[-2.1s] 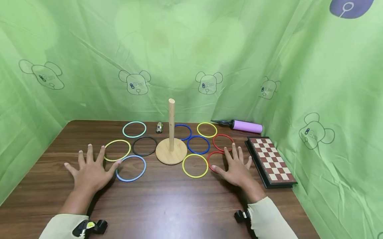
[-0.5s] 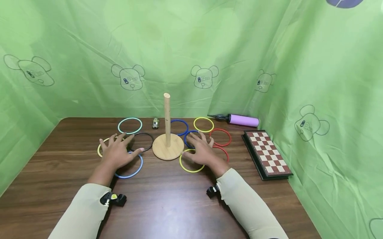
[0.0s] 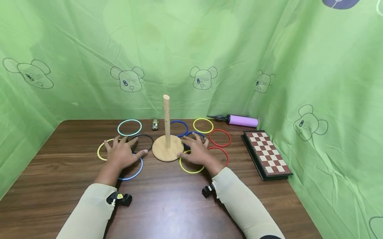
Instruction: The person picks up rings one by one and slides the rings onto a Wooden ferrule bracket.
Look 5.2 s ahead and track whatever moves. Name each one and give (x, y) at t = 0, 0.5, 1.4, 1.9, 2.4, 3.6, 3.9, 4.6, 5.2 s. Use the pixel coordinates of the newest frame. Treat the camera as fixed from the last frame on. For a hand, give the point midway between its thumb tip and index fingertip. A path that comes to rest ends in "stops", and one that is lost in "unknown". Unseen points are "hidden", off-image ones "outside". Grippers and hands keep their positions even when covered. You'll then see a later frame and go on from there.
black ring: (141, 144) (141, 144) (140, 144) (139, 140) (130, 133) (137, 103) (137, 97) (157, 98) (161, 115)
left hand: (139, 144) (140, 146) (139, 146) (138, 141) (137, 136) (134, 106) (135, 99) (152, 101) (156, 119)

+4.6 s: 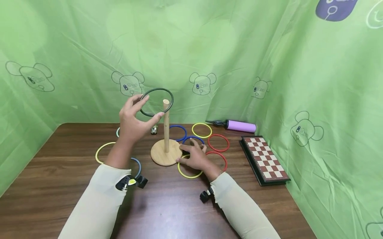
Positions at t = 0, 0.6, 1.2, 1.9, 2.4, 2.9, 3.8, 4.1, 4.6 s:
black ring: (157, 102) (160, 119) (164, 133) (166, 143) (167, 148) stops
left hand: (152, 105) (156, 122) (159, 136) (161, 145) (163, 150) (162, 152) stops

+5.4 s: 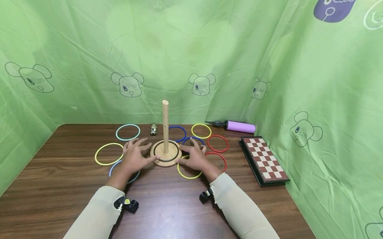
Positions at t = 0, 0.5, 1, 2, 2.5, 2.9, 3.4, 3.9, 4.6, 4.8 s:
left hand: (152, 151) (141, 146) (137, 140) (127, 134) (127, 133) (129, 134) stops

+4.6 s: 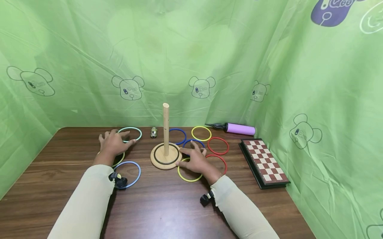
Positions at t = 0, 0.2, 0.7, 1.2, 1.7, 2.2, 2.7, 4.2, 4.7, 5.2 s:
mint green ring: (129, 135) (130, 134) (132, 133) (134, 130) (137, 124) (139, 118) (141, 107) (159, 118) (163, 131) (165, 138)
left hand: (129, 136) (131, 135) (131, 133) (132, 132) (135, 126) (136, 120) (139, 111) (153, 122) (157, 134) (160, 142)

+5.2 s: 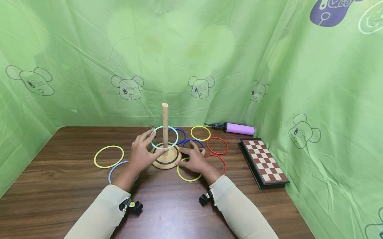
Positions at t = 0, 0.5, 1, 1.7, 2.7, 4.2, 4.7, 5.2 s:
mint green ring: (165, 137) (167, 145) (167, 150) (167, 151) stops
left hand: (159, 141) (162, 149) (162, 151) (162, 155) stops

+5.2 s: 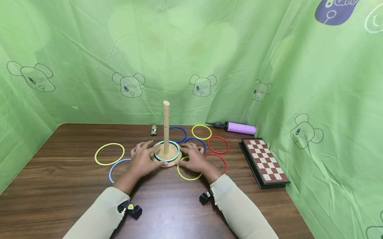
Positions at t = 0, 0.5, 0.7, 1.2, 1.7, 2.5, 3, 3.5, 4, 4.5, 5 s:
light blue ring: (125, 172) (125, 172) (125, 172) (125, 172) (125, 172) (125, 172) (125, 172) (125, 171) (128, 166) (129, 153) (134, 138)
left hand: (161, 155) (153, 156) (150, 157) (138, 160) (130, 167) (127, 174) (127, 175) (127, 174) (129, 170) (130, 156) (135, 140)

